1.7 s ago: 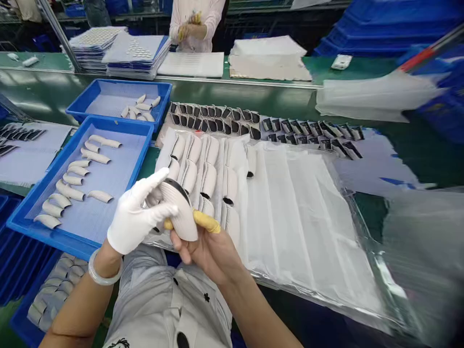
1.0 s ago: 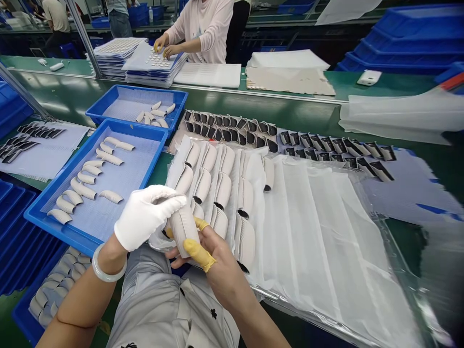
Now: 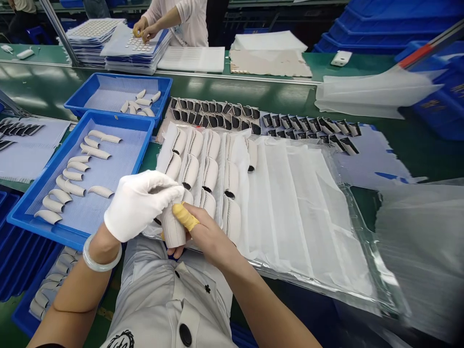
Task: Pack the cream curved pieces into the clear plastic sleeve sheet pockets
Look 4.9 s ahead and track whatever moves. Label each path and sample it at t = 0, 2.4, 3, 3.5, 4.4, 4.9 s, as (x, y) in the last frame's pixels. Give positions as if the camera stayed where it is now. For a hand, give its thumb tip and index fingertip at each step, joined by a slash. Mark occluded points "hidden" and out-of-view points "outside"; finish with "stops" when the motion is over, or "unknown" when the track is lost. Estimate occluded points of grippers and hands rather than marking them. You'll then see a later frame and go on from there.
cream curved shell pair: (173, 225) (167, 215) (179, 207) (188, 210) (191, 214) (194, 203)
left hand: (176, 187)/(175, 188) (165, 172)/(167, 181) (173, 167)/(171, 169) (169, 164)/(181, 172) (171, 173)/(179, 178) (195, 185)/(188, 170)
right hand: (170, 204)/(169, 222) (176, 221)/(175, 224) (200, 207)/(187, 196) (203, 221)/(178, 214) (213, 215)/(182, 228) (210, 212)/(185, 220)

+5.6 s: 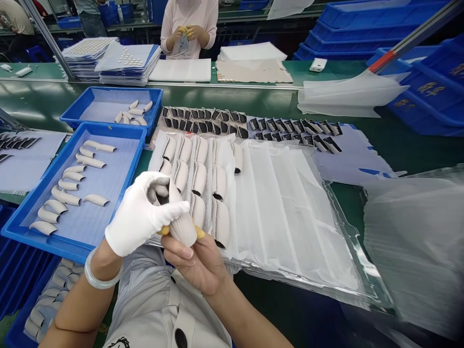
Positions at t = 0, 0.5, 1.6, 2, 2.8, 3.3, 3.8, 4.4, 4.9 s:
cream curved shell pair: (181, 215) (175, 208) (184, 201) (187, 208) (200, 211) (206, 204) (259, 189) (241, 191) (243, 185)
left hand: (185, 198)/(168, 180) (186, 227)/(172, 175) (188, 206)/(177, 169) (194, 188)/(188, 171) (200, 177)/(182, 187) (199, 169)/(189, 179) (253, 164)/(244, 169) (241, 174)/(234, 174) (204, 156)/(200, 158)
right hand: (178, 224)/(170, 224) (177, 225)/(174, 224) (193, 217)/(183, 200) (193, 222)/(184, 203) (246, 217)/(227, 224) (246, 215)/(233, 220) (269, 209)/(273, 205) (256, 210)/(243, 199) (254, 205)/(243, 203)

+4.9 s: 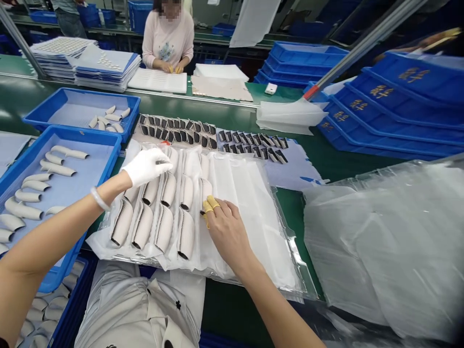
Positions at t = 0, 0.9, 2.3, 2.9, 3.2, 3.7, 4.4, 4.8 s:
cream curved half shell: (23, 210) (9, 209) outside (26, 238) (36, 240) (45, 252) (10, 266) (11, 264)
cream curved half shell: (55, 210) (55, 210) (53, 199) (73, 229) (79, 232) (86, 248) (60, 257) (56, 254)
left hand: (170, 166)/(168, 168) (37, 209)/(41, 209) (5, 199)/(19, 199) (86, 221)/(83, 202) (74, 206)/(83, 204) (99, 209)/(95, 213) (76, 214)/(73, 211) (61, 200)/(78, 209)
right hand: (214, 213)/(205, 210) (190, 216)/(187, 200) (58, 210)/(69, 206) (56, 252)/(82, 234) (65, 262)/(86, 236) (86, 222)/(97, 243) (57, 303)/(86, 244) (56, 291)/(83, 268)

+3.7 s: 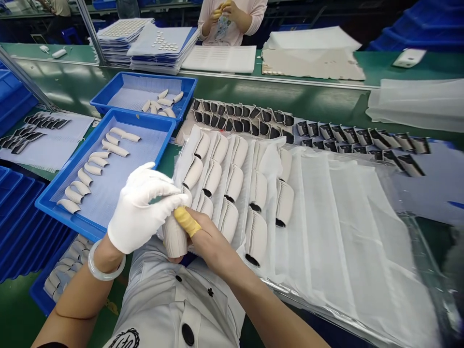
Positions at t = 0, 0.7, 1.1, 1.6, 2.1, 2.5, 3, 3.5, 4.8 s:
cream curved half shell: (170, 235) (160, 246) (152, 241) (166, 232) (183, 232) (182, 223) (209, 224) (213, 239) (220, 235)
cream curved half shell: (179, 235) (174, 242) (163, 235) (170, 229) (184, 221) (183, 214) (203, 213) (209, 222) (189, 222)
left hand: (181, 196)/(177, 199) (169, 197)/(172, 194) (155, 180)/(165, 192) (174, 177)/(186, 193) (174, 182)/(177, 188) (175, 174)/(174, 175) (186, 180)/(190, 176) (180, 185)/(182, 184) (194, 187)/(183, 184)
right hand: (171, 207)/(171, 229) (161, 284)/(168, 229) (156, 270)/(169, 252) (177, 221)/(190, 248) (193, 212)/(191, 234) (193, 218)/(176, 204) (204, 233)/(178, 214) (220, 243)/(181, 236) (203, 226)/(184, 224)

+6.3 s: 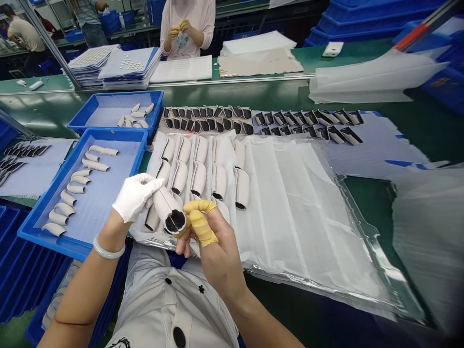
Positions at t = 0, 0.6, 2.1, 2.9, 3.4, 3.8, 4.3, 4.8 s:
cream curved half shell: (165, 211) (186, 210) (243, 231) hidden hidden hidden (237, 231) (237, 231)
cream curved half shell: (173, 206) (192, 206) (249, 230) hidden hidden hidden (241, 229) (241, 229)
cream curved shell pair: (56, 223) (56, 223) (56, 223) (56, 223) (63, 225) (73, 222) (97, 213) (101, 210)
left hand: (167, 181)/(153, 191) (179, 177)/(169, 185) (242, 210)/(233, 207) (62, 215)/(56, 219) (66, 213)/(62, 222) unknown
right hand: (192, 208)/(184, 216) (211, 208)/(207, 219) (255, 260)/(244, 249) unknown

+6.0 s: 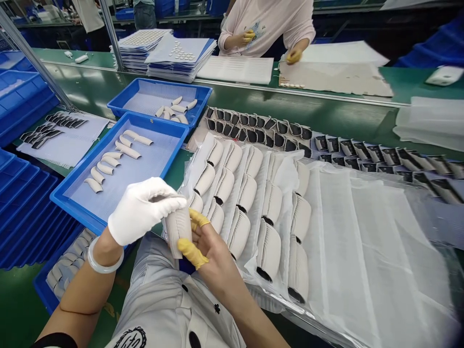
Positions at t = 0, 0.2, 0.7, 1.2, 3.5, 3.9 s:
cream curved shell pair: (179, 232) (181, 232) (187, 236) (187, 239) (185, 230) (183, 224)
left hand: (181, 200)/(176, 203) (188, 200)/(182, 199) (192, 201)/(188, 194) (192, 196)/(189, 198) unknown
right hand: (181, 232)/(176, 210) (179, 236)/(173, 218) (181, 240)/(178, 225) (176, 279)/(174, 214) (200, 230)/(195, 251) (184, 246)/(191, 238)

